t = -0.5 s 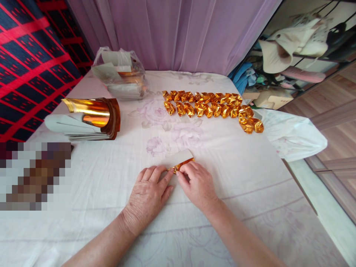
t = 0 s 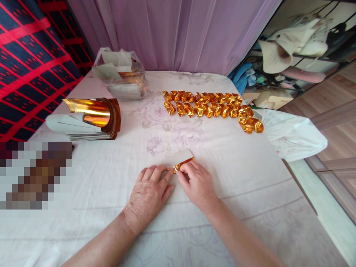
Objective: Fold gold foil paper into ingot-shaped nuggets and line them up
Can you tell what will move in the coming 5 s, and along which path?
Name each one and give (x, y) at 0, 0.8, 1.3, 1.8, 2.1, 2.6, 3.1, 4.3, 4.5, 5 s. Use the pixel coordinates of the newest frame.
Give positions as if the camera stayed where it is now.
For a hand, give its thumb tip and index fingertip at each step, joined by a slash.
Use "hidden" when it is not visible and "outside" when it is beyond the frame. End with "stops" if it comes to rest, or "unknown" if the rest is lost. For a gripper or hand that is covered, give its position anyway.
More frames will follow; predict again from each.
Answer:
left hand: (170, 184)/(173, 169) (170, 184)/(172, 170) (170, 184)/(172, 170) (169, 183)/(171, 170) (164, 179)/(166, 168) (170, 186)/(175, 174) (165, 181)/(167, 170) (165, 179)/(166, 169) (169, 185)/(173, 177) (173, 188)/(175, 176)
right hand: (180, 170)/(181, 176) (180, 170)/(180, 175) (181, 172)/(180, 176) (184, 173)/(183, 177) (184, 173)/(183, 177) (184, 174)/(183, 177) (184, 173)/(182, 177) (199, 164)/(194, 162) (198, 164)/(193, 161) (195, 171)/(188, 170)

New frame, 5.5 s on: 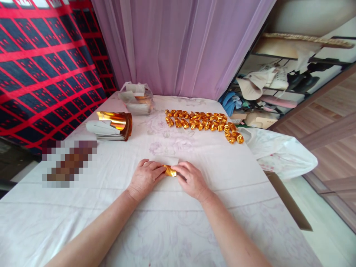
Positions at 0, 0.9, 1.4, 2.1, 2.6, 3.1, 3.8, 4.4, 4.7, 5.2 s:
left hand: (165, 173)/(166, 170) (164, 180)/(169, 173) (163, 177)/(166, 176) (162, 177)/(166, 173) (165, 184)/(171, 174) stops
right hand: (180, 175)/(170, 169) (175, 173)/(173, 176) (176, 174)/(174, 176) (175, 172)/(176, 176) stops

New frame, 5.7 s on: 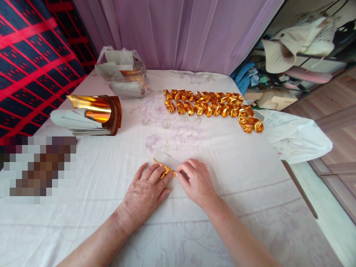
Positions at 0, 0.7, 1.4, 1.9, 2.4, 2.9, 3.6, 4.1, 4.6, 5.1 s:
left hand: (167, 185)/(172, 173) (168, 186)/(173, 173) (168, 186)/(173, 173) (162, 190)/(169, 177) (162, 187)/(169, 177) (161, 186)/(166, 178) (160, 186)/(167, 177) (160, 186)/(167, 179) (161, 185)/(168, 178) (161, 187)/(170, 177)
right hand: (178, 172)/(178, 174) (181, 172)/(177, 175) (177, 174)/(173, 172) (177, 173)/(173, 171) (172, 173)/(172, 170) (179, 172)/(175, 171) (170, 167)/(172, 168) (174, 168)/(173, 168) (182, 171)/(177, 170) (180, 182)/(170, 176)

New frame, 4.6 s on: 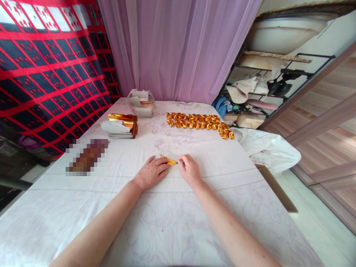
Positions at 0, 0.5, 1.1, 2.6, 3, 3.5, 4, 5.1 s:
left hand: (166, 171)/(170, 168) (166, 172)/(172, 166) (165, 165)/(165, 164) (166, 163)/(163, 166) (165, 163)/(161, 167) (165, 163)/(161, 166) stops
right hand: (180, 162)/(177, 162) (179, 169)/(172, 165) (176, 170)/(172, 165) (177, 163)/(177, 167) stops

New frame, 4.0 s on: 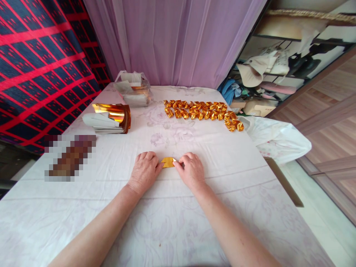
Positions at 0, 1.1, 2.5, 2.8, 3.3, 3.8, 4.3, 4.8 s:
left hand: (163, 163)/(158, 166) (161, 165)/(156, 167) (159, 165)/(166, 160) (158, 165)/(166, 159) (158, 165)/(165, 159) (158, 164)/(165, 158) (160, 166)/(164, 163) (158, 171)/(164, 168)
right hand: (175, 161)/(179, 166) (176, 161)/(179, 162) (180, 163)/(175, 160) (180, 162)/(174, 161) (178, 163)/(171, 161) (179, 165)/(171, 160) (180, 171)/(175, 163) (172, 174)/(168, 166)

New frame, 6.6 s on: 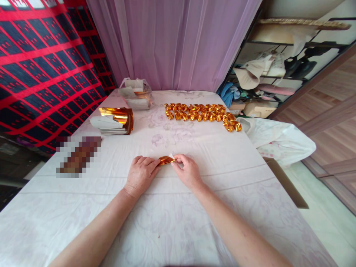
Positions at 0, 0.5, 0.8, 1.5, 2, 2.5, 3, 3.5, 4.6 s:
gold foil paper sheet with white backing: (166, 160) (166, 160) (166, 159) (168, 168) stops
left hand: (159, 166)/(160, 161) (161, 166)/(161, 160) (158, 166)/(155, 150) (166, 176)/(164, 166) (167, 174)/(165, 165) (163, 168)/(167, 163) (163, 168)/(164, 168) (165, 176)/(165, 176) (164, 184)/(167, 178)
right hand: (174, 162)/(172, 159) (175, 163)/(174, 157) (184, 164)/(178, 156) (180, 166)/(174, 163) (182, 170)/(173, 167) (178, 171)/(168, 167) (174, 173)/(170, 175) (173, 175)/(169, 176) (172, 171)/(172, 172)

